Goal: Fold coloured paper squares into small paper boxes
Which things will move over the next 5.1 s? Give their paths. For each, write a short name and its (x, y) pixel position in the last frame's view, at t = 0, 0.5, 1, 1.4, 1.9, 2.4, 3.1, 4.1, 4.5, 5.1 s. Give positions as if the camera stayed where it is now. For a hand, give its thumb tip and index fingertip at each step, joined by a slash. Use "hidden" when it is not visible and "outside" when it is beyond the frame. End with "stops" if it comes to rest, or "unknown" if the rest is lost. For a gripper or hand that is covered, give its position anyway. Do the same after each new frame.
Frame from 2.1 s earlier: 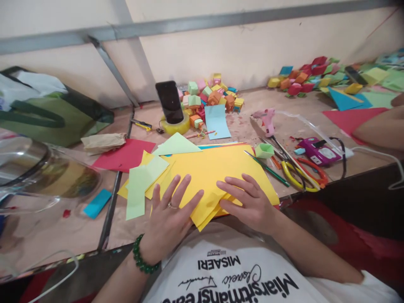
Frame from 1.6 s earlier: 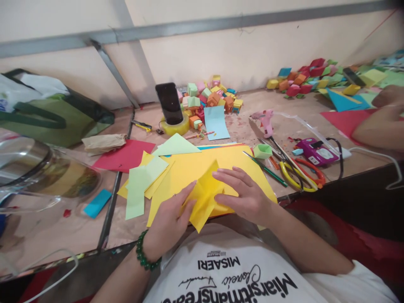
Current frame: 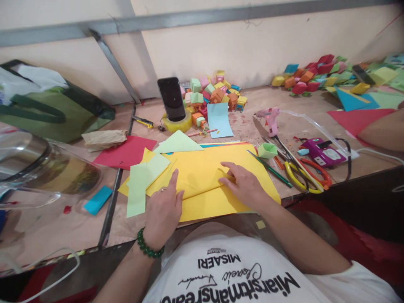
small yellow paper square: (201, 182) (200, 182) (200, 181) (202, 182) (206, 183) (206, 190) (205, 191) (209, 185) (209, 189) (213, 194)
left hand: (179, 189)/(174, 171) (177, 193)/(180, 178) (179, 194)/(183, 185) (195, 177)/(188, 162) (201, 179)/(188, 184) (200, 180)/(195, 184) (198, 179)/(198, 184) (195, 193)/(204, 193) (188, 199)/(203, 197) (195, 205)/(202, 198)
right hand: (222, 177)/(220, 165) (224, 177)/(221, 166) (224, 177)/(220, 174) (223, 177)/(219, 174) (220, 179)/(220, 160) (213, 180)/(217, 187) (210, 178)/(218, 189) (213, 173)/(218, 180) (213, 183)/(213, 187) (239, 210)/(233, 211)

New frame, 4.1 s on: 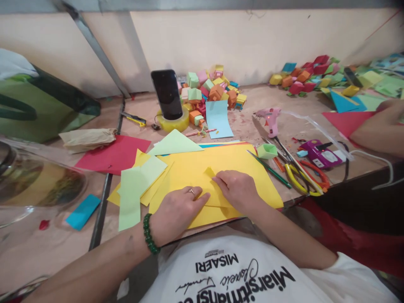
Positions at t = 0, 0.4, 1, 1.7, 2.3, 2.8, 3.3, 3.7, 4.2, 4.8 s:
small yellow paper square: (210, 190) (211, 195) (215, 200) (210, 201) (209, 203) (206, 198) (210, 196) (215, 205) (211, 205) (210, 207)
left hand: (196, 201)/(205, 199) (189, 207)/(204, 204) (197, 214)/(203, 205) (211, 228)/(209, 206) (175, 218)/(178, 205) (187, 203)/(177, 182) (187, 210)/(190, 188) (210, 222)/(200, 185) (196, 203)/(197, 184) (186, 205)/(177, 177)
right hand: (215, 177)/(219, 184) (216, 189)/(215, 193) (243, 218)/(236, 217) (220, 213)/(215, 214) (258, 214)/(240, 219) (231, 202)/(229, 187) (234, 185)/(225, 177) (236, 187)/(231, 174) (238, 196)/(228, 202) (238, 199)/(231, 209)

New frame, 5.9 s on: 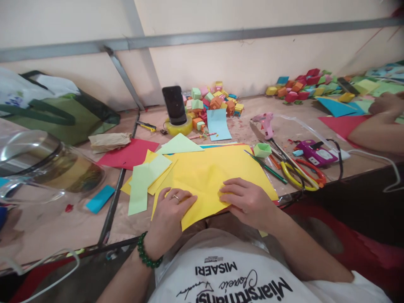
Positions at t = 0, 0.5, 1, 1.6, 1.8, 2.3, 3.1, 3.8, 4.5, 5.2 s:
small yellow paper square: (199, 192) (200, 191) (198, 185) (198, 188) (198, 185) (207, 190) (202, 194) (196, 189) (198, 181) (199, 181)
left hand: (183, 209)/(198, 200) (182, 201)/(187, 197) (182, 193)/(162, 168) (181, 204)/(196, 198) (177, 208)/(182, 196) (184, 208)/(190, 186) (178, 210)/(193, 203) (183, 203)/(197, 196) (176, 205)/(171, 191) (185, 196)/(196, 193)
right hand: (231, 199)/(222, 203) (222, 187)/(214, 177) (219, 183)/(221, 163) (227, 193)/(218, 195) (237, 191)/(225, 195) (234, 192)/(224, 181) (226, 194)/(212, 191) (208, 198)/(203, 197) (239, 187)/(226, 188) (225, 190)/(218, 198)

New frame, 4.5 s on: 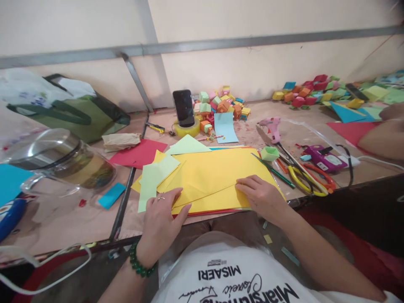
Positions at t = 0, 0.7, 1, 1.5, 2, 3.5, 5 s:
left hand: (184, 204)/(179, 190) (194, 195)/(204, 193) (206, 218)/(204, 203) (200, 216)/(201, 210) (202, 214)/(206, 201) (201, 212)/(205, 200) (201, 210)/(206, 205)
right hand: (246, 189)/(233, 189) (233, 191)/(226, 198) (225, 201)/(216, 205) (213, 189)/(221, 191) (213, 189)/(219, 191) (215, 188)/(222, 190) (231, 188)/(226, 179)

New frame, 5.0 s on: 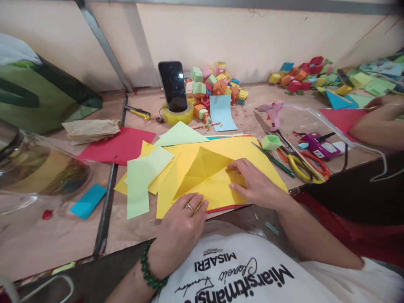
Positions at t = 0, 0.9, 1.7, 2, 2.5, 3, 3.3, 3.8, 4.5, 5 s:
small yellow paper square: (205, 178) (205, 176) (208, 174) (213, 170) (211, 175) (209, 174) (207, 174) (207, 173) (208, 174) (209, 171)
left hand: (204, 211)/(209, 203) (217, 219)/(213, 204) (210, 194)/(212, 182) (200, 189)/(207, 191) (211, 207)/(212, 192) (206, 212)/(209, 202) (209, 210)/(212, 197) (206, 209)/(210, 202) (206, 209)/(210, 201) (216, 202)/(218, 197)
right hand: (233, 182)/(228, 173) (239, 186)/(230, 192) (253, 180)/(237, 173) (250, 179)/(236, 176) (232, 201)/(222, 201) (219, 180)/(224, 183) (218, 180)/(224, 182) (218, 179)/(224, 183) (237, 178)/(231, 166) (227, 183)/(226, 174)

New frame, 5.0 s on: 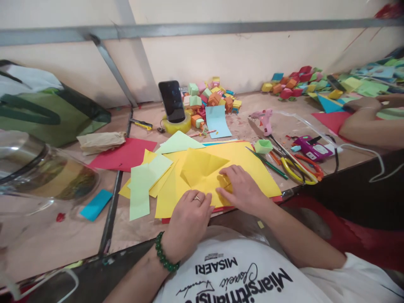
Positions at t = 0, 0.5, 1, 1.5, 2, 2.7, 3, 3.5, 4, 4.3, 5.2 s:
small yellow paper square: (205, 174) (208, 175) (210, 173) (209, 178) (211, 181) (209, 179) (208, 179) (208, 179) (207, 179) (207, 179) (211, 179)
left hand: (210, 202)/(213, 198) (199, 199)/(207, 205) (209, 202)/(205, 189) (212, 210)/(201, 190) (213, 221)/(207, 199) (208, 214)/(207, 200) (210, 216)/(206, 201) (209, 217)/(207, 200) (206, 212)/(207, 202) (206, 211)/(206, 202) (207, 204)/(208, 198)
right hand: (222, 186)/(221, 177) (243, 181)/(232, 168) (228, 190)/(226, 196) (228, 187)/(221, 188) (225, 192)/(224, 195) (218, 182)/(224, 186) (218, 182)/(223, 185) (217, 183)/(224, 186) (219, 182)/(223, 183) (214, 192)/(215, 171) (238, 183)/(227, 174)

